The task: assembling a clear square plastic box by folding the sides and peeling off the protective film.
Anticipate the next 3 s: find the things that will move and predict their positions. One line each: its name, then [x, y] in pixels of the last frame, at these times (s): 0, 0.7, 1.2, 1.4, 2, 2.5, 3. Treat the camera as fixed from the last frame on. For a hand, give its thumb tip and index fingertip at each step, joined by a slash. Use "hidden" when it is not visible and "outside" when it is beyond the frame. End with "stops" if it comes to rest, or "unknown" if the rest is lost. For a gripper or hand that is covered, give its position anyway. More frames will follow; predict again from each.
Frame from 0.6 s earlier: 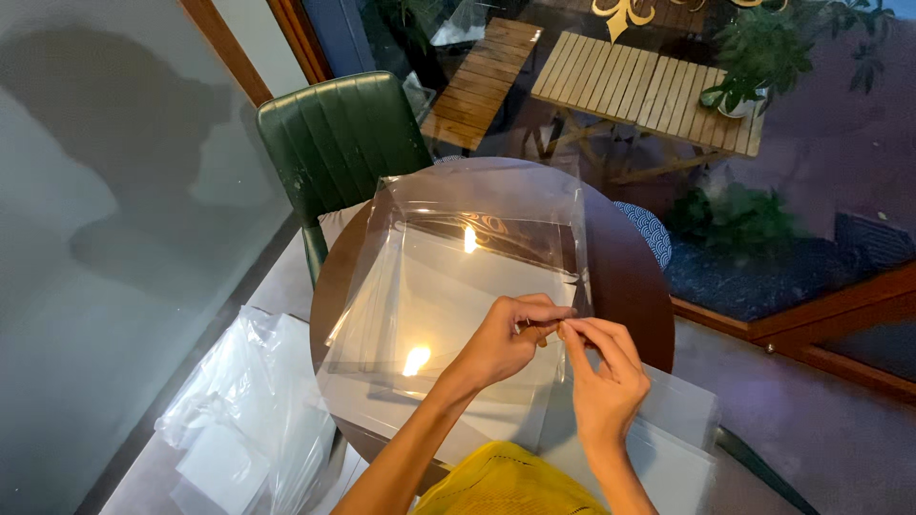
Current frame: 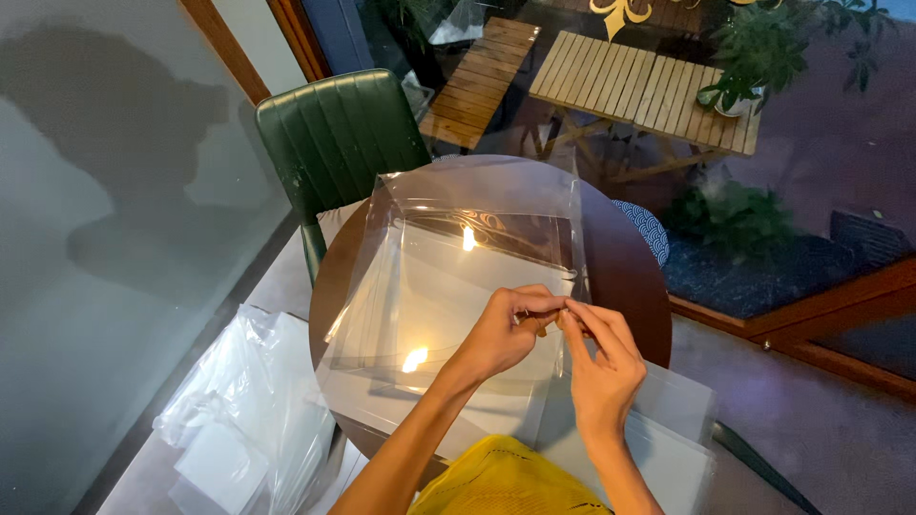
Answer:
left hand: [557, 312]/[578, 312] [555, 310]/[578, 311] [549, 313]/[578, 304] [552, 310]/[575, 304] [547, 315]/[576, 313] [537, 341]/[566, 333] [568, 363]/[576, 357]
right hand: [566, 319]/[568, 301] [567, 316]/[568, 299] [567, 316]/[570, 299] [567, 315]/[566, 306] [572, 312]/[569, 304] [595, 328]/[591, 331] [582, 343]/[583, 336]

